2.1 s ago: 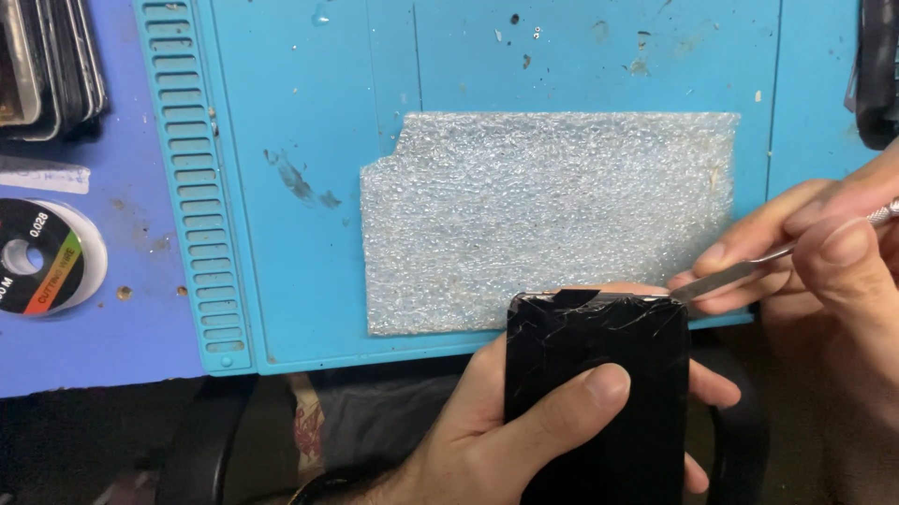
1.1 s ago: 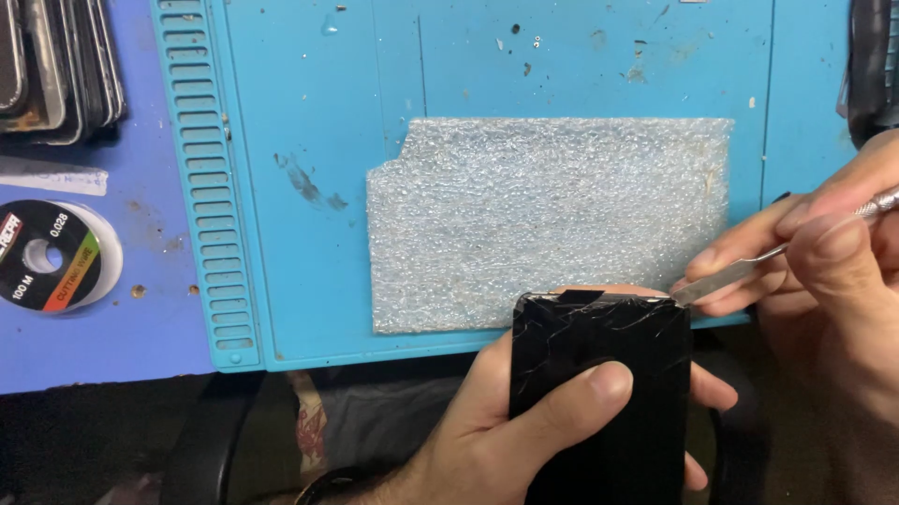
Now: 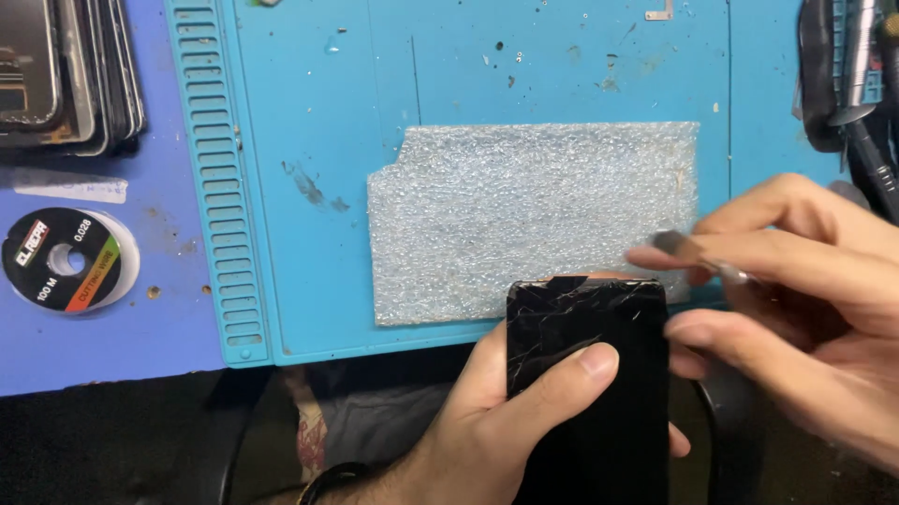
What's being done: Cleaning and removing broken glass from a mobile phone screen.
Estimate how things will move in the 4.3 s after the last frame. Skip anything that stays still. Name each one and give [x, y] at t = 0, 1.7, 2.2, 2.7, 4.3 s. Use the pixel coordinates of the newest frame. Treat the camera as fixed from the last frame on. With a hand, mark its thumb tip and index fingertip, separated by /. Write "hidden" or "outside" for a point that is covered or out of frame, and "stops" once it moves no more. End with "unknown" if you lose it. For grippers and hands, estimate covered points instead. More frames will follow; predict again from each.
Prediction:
black phone with cracked screen: [587, 391] [588, 380] stops
metal spatula pry tool: [730, 272] hidden [770, 226] [763, 218] [783, 252]
left hand: [600, 354]/[640, 295] [597, 343]/[637, 281] [595, 335]/[639, 283] [595, 334]/[638, 281] [604, 340]/[645, 277]

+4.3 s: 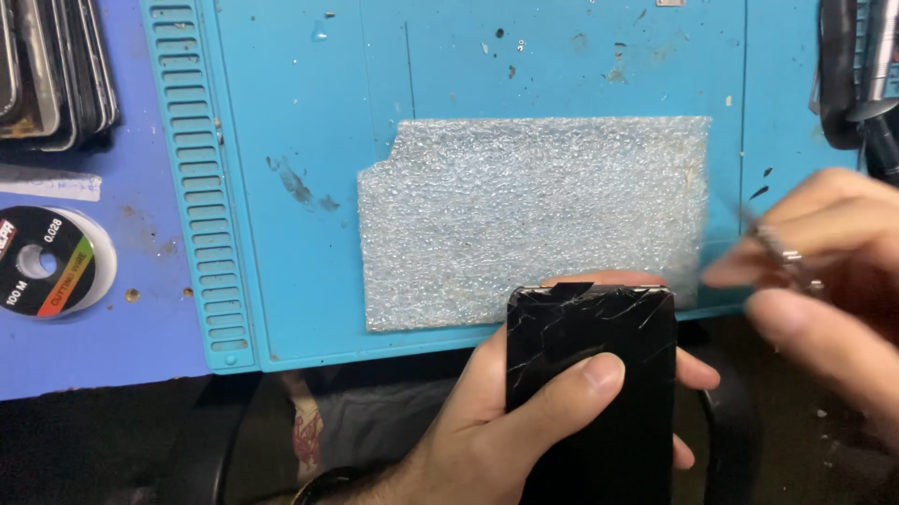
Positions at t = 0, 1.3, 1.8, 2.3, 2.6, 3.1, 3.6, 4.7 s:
metal spatula pry tool: [789, 261] hidden hidden [769, 221] [766, 230] [766, 232] [770, 232] hidden
left hand: [605, 359]/[648, 288] [618, 364]/[655, 309] [604, 352]/[644, 291] [602, 351]/[639, 285] [595, 349]/[635, 282] [593, 352]/[633, 286] [595, 355]/[633, 304] [592, 354]/[634, 300]

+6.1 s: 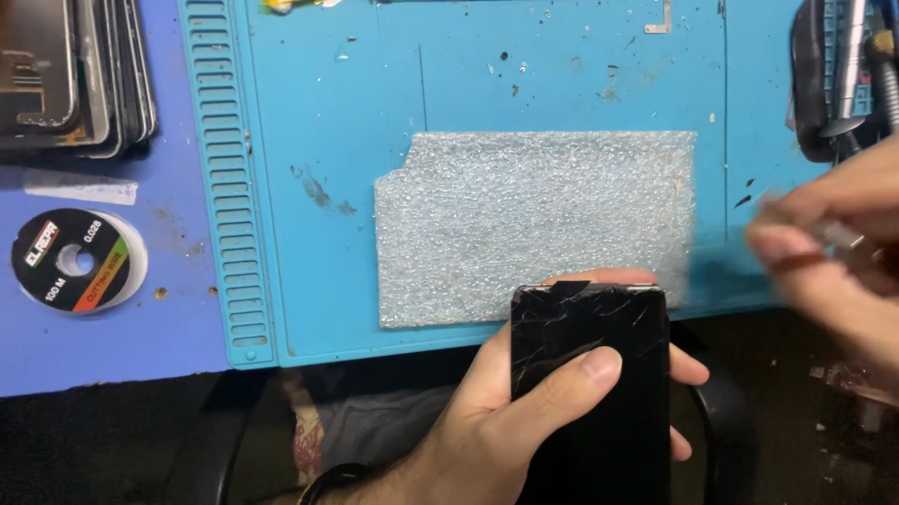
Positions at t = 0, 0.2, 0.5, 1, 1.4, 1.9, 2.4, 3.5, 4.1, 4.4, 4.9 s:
black phone with cracked screen: [590, 394] [590, 401] [587, 405] [577, 391] [578, 383] [572, 395] [575, 399] [544, 340] stops
metal spatula pry tool: hidden [889, 160] [805, 173] [847, 333] [765, 246] [760, 254] [766, 252] [690, 190] [684, 196] [686, 194] [687, 184]
left hand: [602, 360]/[639, 284] [607, 366]/[640, 291] [601, 367]/[630, 294] [587, 359]/[619, 286] [587, 352]/[627, 301] [568, 362]/[626, 317] [564, 376]/[619, 319] [538, 313]/[574, 257] [538, 310]/[571, 268] stops

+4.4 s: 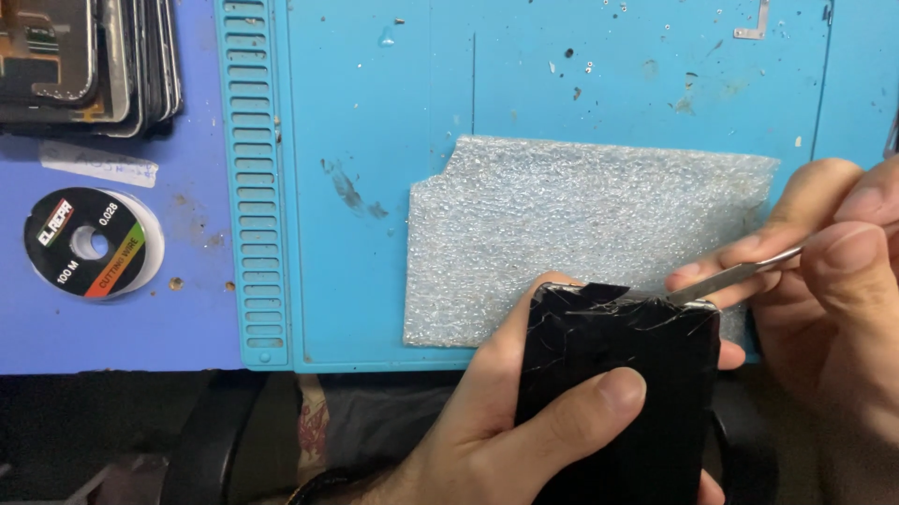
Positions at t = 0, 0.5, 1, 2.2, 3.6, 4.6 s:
black phone with cracked screen: [617, 400] [615, 403] [620, 405] [624, 411] [618, 417] [620, 429]
metal spatula pry tool: [796, 252] [794, 238] [802, 238] [803, 244] hidden [721, 347]
left hand: [622, 378]/[655, 329] [626, 374]/[652, 323] [630, 381]/[654, 327] [620, 377]/[638, 349] [621, 386]/[651, 308] [620, 396]/[648, 332]
right hand: [855, 220]/[828, 215] [831, 207]/[809, 217] [831, 207]/[787, 226] [853, 203]/[785, 259] [892, 285]/[831, 271] [687, 350]/[694, 313]

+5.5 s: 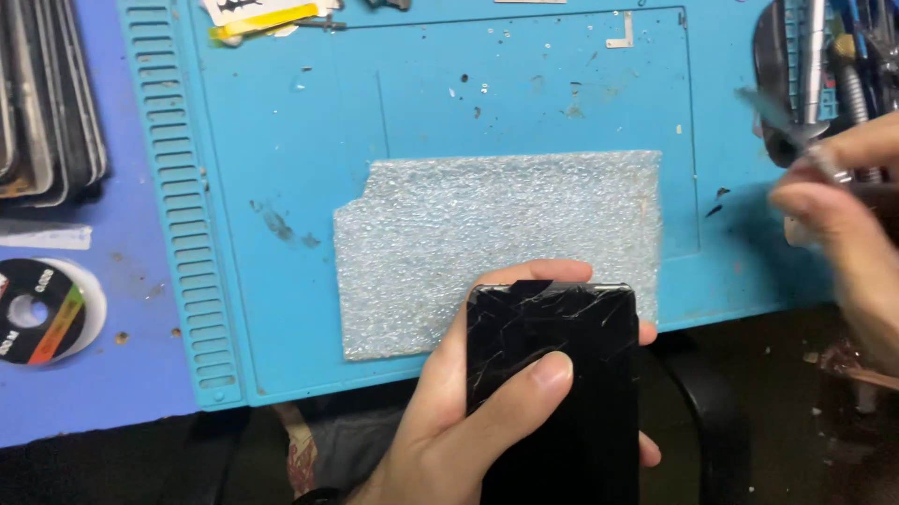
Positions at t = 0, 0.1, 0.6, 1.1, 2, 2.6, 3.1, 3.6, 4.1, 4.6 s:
black phone with cracked screen: [553, 394] [552, 396] [561, 384] [561, 368] stops
metal spatula pry tool: [822, 161] [758, 189] [843, 183] [815, 192] [714, 224] [719, 218] [708, 209] [721, 213] [713, 215] [710, 209]
left hand: [553, 359]/[577, 272] [548, 358]/[569, 277] [555, 348]/[587, 269] [552, 338]/[595, 254] [556, 343]/[596, 261] [555, 339]/[590, 282] [546, 338]/[590, 275] [550, 341]/[589, 279] [550, 343]/[587, 283] [547, 340]/[588, 274]
right hand: [800, 212]/[804, 216] [754, 206]/[764, 211] [766, 216]/[778, 224] unknown

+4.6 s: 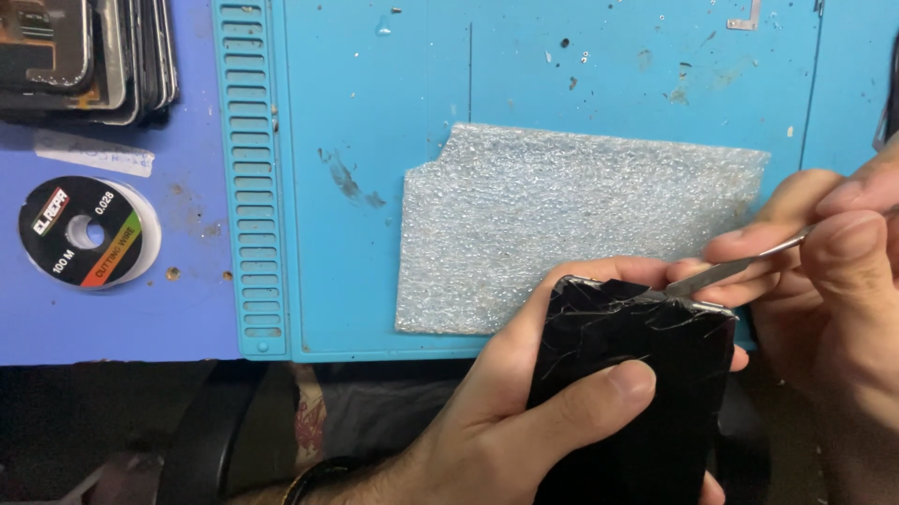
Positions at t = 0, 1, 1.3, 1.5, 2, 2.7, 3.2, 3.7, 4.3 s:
metal spatula pry tool: [798, 240] [802, 240] [818, 223] [816, 228] [784, 258] [786, 242] [785, 238] [787, 237] [794, 240]
left hand: [626, 367]/[659, 295] [635, 372]/[659, 301] [634, 373]/[663, 290] [627, 371]/[659, 285] [631, 369]/[667, 271] [626, 373]/[657, 282] [629, 369]/[665, 286] [629, 379]/[656, 293] [623, 374]/[655, 297]
right hand: [856, 217]/[821, 205] [869, 208]/[825, 198] [893, 199]/[844, 205] [891, 204]/[841, 205] [866, 236]/[808, 226] [851, 213]/[823, 209] [839, 205]/[818, 202] [821, 205]/[802, 200] [839, 206]/[815, 195]

